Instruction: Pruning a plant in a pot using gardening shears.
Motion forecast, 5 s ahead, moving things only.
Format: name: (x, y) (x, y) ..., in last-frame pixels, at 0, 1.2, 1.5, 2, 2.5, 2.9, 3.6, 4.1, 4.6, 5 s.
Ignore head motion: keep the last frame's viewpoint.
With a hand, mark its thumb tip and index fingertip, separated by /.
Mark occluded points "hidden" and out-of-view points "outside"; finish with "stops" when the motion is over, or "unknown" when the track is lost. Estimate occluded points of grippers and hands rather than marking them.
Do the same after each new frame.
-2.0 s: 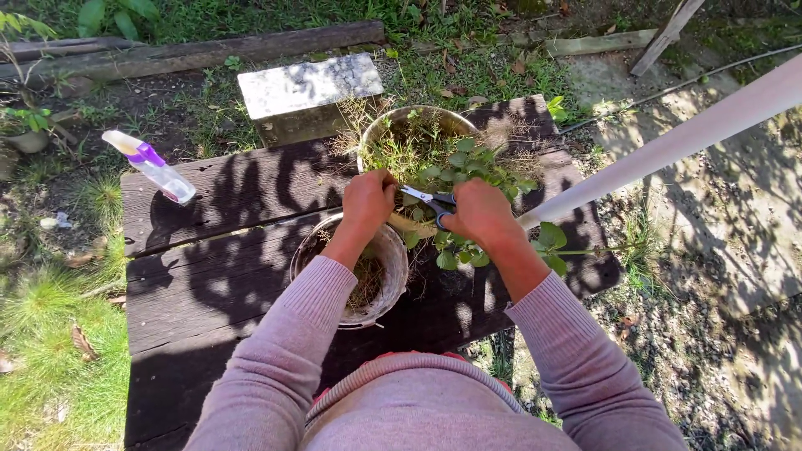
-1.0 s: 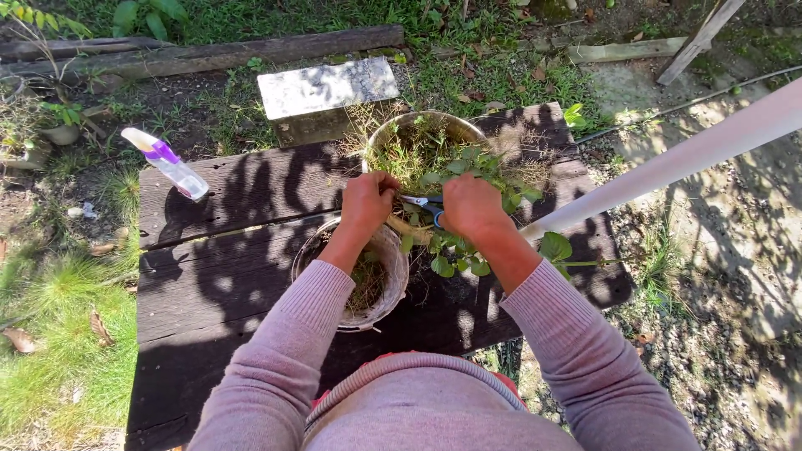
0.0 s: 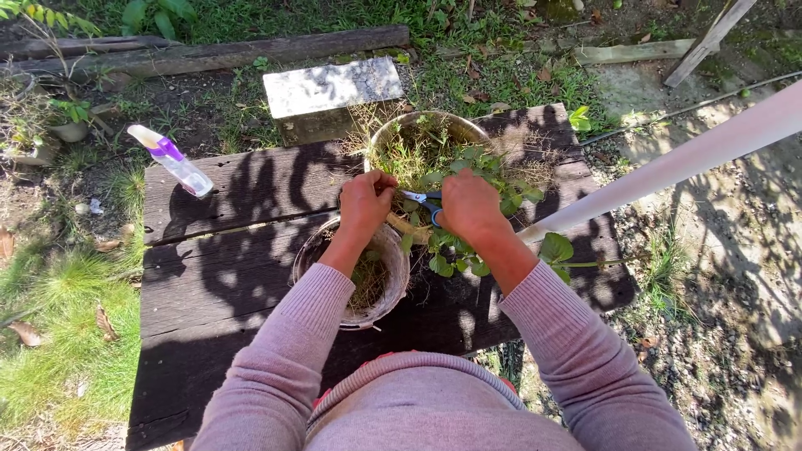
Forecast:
blue-handled scissors: (429, 200) (421, 194) (425, 200) (422, 203) (420, 200) (413, 202) (414, 207) (401, 215) (381, 257) (367, 285)
left hand: (391, 190)/(393, 183) (385, 188)/(387, 183) (384, 188)/(385, 184) (381, 193)/(382, 188) (379, 192)/(380, 186) (381, 190)/(383, 184) (381, 191)/(383, 184) (366, 199)/(368, 193) (342, 274)/(346, 267) (349, 283)/(338, 283)
right hand: (442, 219)/(453, 197) (445, 199)/(446, 190) (440, 220)/(450, 195) (440, 221)/(447, 198) (441, 212)/(440, 194) (429, 215)/(431, 194) (430, 221)/(437, 195) (418, 224)/(423, 209) (379, 275)/(379, 275) (378, 278)/(380, 274)

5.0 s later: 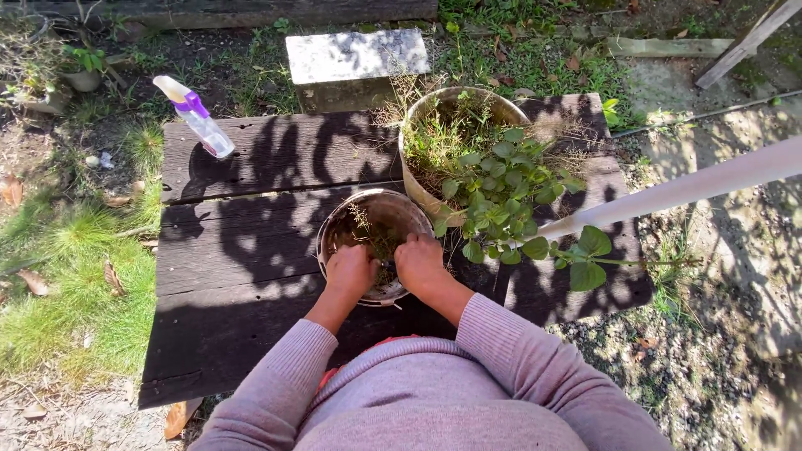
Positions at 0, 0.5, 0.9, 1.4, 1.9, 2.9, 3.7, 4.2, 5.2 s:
blue-handled scissors: (393, 266) (385, 267) (401, 221) (448, 177) (455, 182) (450, 183) hidden hidden (455, 172)
left hand: (375, 262)/(364, 261) (367, 247)/(370, 240) (366, 201)/(364, 196) (408, 161)/(409, 163) (417, 155)/(416, 157) (425, 164)/(425, 161) (414, 155)/(413, 155) (418, 153)/(415, 155) (431, 155)/(424, 157)
right hand: (405, 260)/(407, 256) (398, 260)/(399, 251) (411, 244)/(434, 226) (451, 197)/(481, 176) (461, 197)/(479, 174) (467, 187)/(477, 172) (471, 182)/(478, 167) stops

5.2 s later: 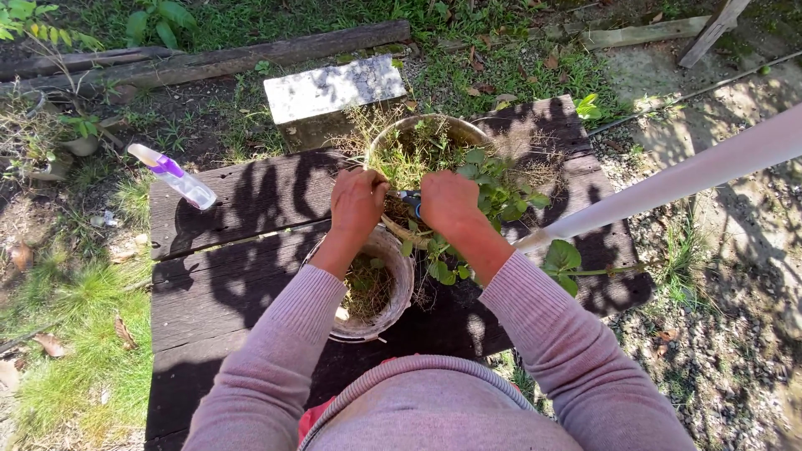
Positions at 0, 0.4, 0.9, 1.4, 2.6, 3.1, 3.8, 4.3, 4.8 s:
blue-handled scissors: (412, 198) (386, 241) (373, 280) (379, 279) (444, 212) (458, 223) (445, 228) (395, 270) (409, 271)
left hand: (387, 184)/(381, 186) (359, 228)/(357, 230) (346, 268)/(342, 268) (349, 288)/(352, 286) (424, 237)/(417, 224) (420, 208)/(416, 206) (403, 208)/(399, 207) (385, 285)/(380, 284) (414, 314)/(410, 302)
right hand: (430, 204)/(433, 195) (401, 250)/(409, 233) (393, 287)/(395, 280) (399, 279)/(402, 266) (457, 230)/(473, 215) (471, 244)/(489, 227) (462, 245)/(476, 236) (405, 286)/(420, 280) (420, 285)/(430, 276)

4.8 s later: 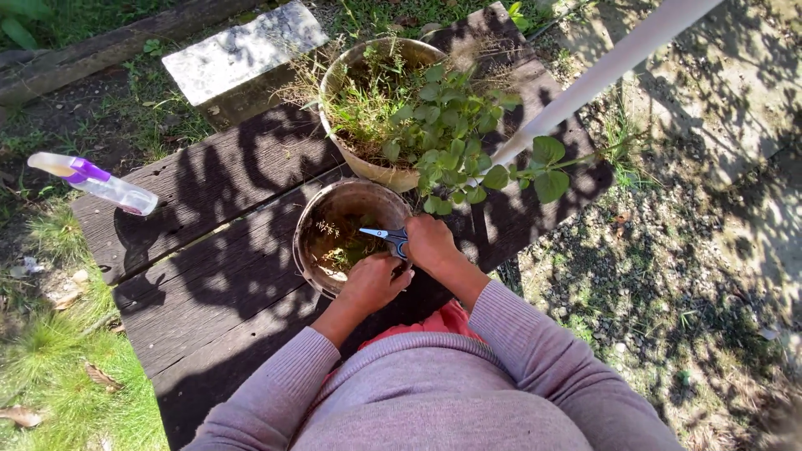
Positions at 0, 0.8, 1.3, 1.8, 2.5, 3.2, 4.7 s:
blue-handled scissors: (391, 237) (468, 222) (492, 198) (479, 193) (464, 204) (465, 195) (446, 191)
left hand: (410, 276)/(402, 267) (460, 229)/(448, 229) (429, 186)/(423, 186) (420, 186)/(414, 190) (426, 205)/(419, 211) (414, 189)/(391, 192) (419, 186)/(422, 189)
right hand: (406, 247)/(413, 235) (474, 235)/(478, 221) (513, 218)/(522, 187) (498, 183)/(496, 174) (486, 214)/(487, 191) (481, 216)/(496, 186) (461, 210)/(477, 195)

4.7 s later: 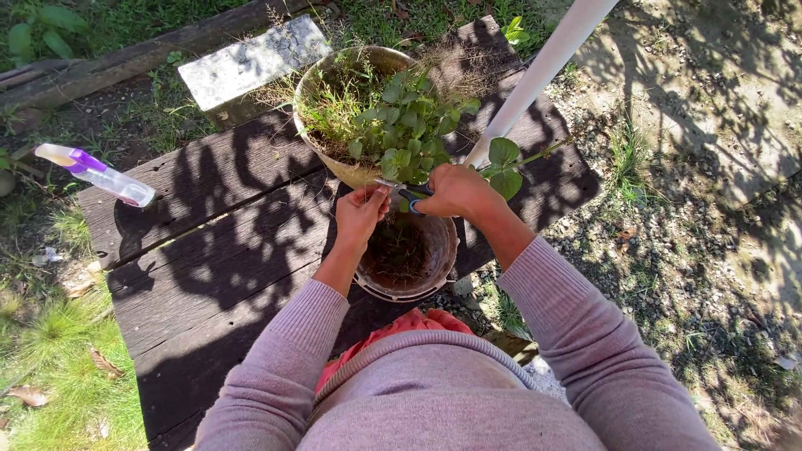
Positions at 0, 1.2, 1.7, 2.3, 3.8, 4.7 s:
blue-handled scissors: (407, 192) (419, 200) (426, 196) (425, 197) (415, 195) (406, 191)
left hand: (384, 186)/(388, 190) (402, 234)/(402, 233) (359, 173)/(350, 182) (382, 178)/(387, 184) (375, 179)/(381, 184) (372, 181)/(378, 185)
right hand: (420, 211)/(440, 198) (438, 216)/(449, 203) (438, 216)/(457, 202) (431, 212)/(453, 209) (419, 207)/(442, 210) (407, 205)/(432, 203)

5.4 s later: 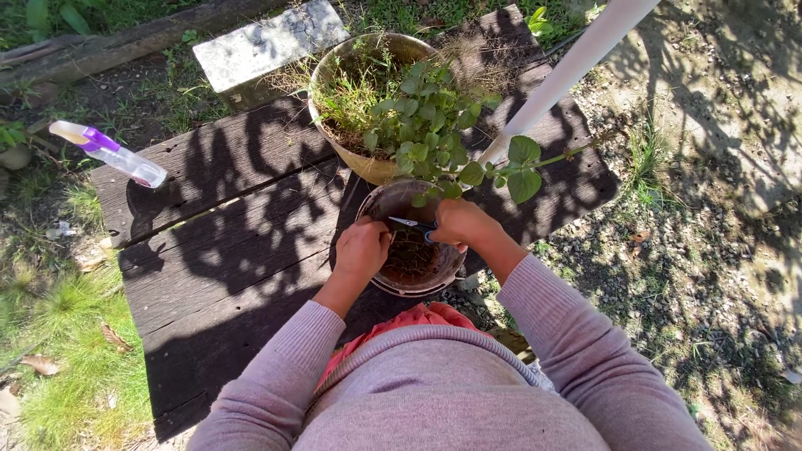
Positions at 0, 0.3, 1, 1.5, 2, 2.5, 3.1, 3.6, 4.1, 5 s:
blue-handled scissors: (417, 227) (406, 226) (395, 227) (421, 180) (409, 171) (398, 168) (401, 194) (418, 202) (434, 186) (430, 184)
small white bucket: (409, 239) (408, 235) (372, 249) stops
left hand: (387, 234)/(386, 230) (357, 233)/(361, 208) (339, 190)/(341, 187) (375, 164)/(378, 184) (379, 173)/(386, 183) (369, 167)/(369, 181) (363, 198)/(364, 209) (383, 192)/(375, 181) (389, 165)/(385, 160) (379, 169)/(377, 165)
right hand: (434, 237)/(453, 242) (418, 240)/(435, 234) (388, 234)/(408, 245) (446, 197)/(455, 167) (443, 173)/(437, 152) (429, 174)/(423, 154) (435, 195)/(432, 180) (435, 226)/(451, 193) (444, 206)/(464, 173) (449, 197)/(457, 167)

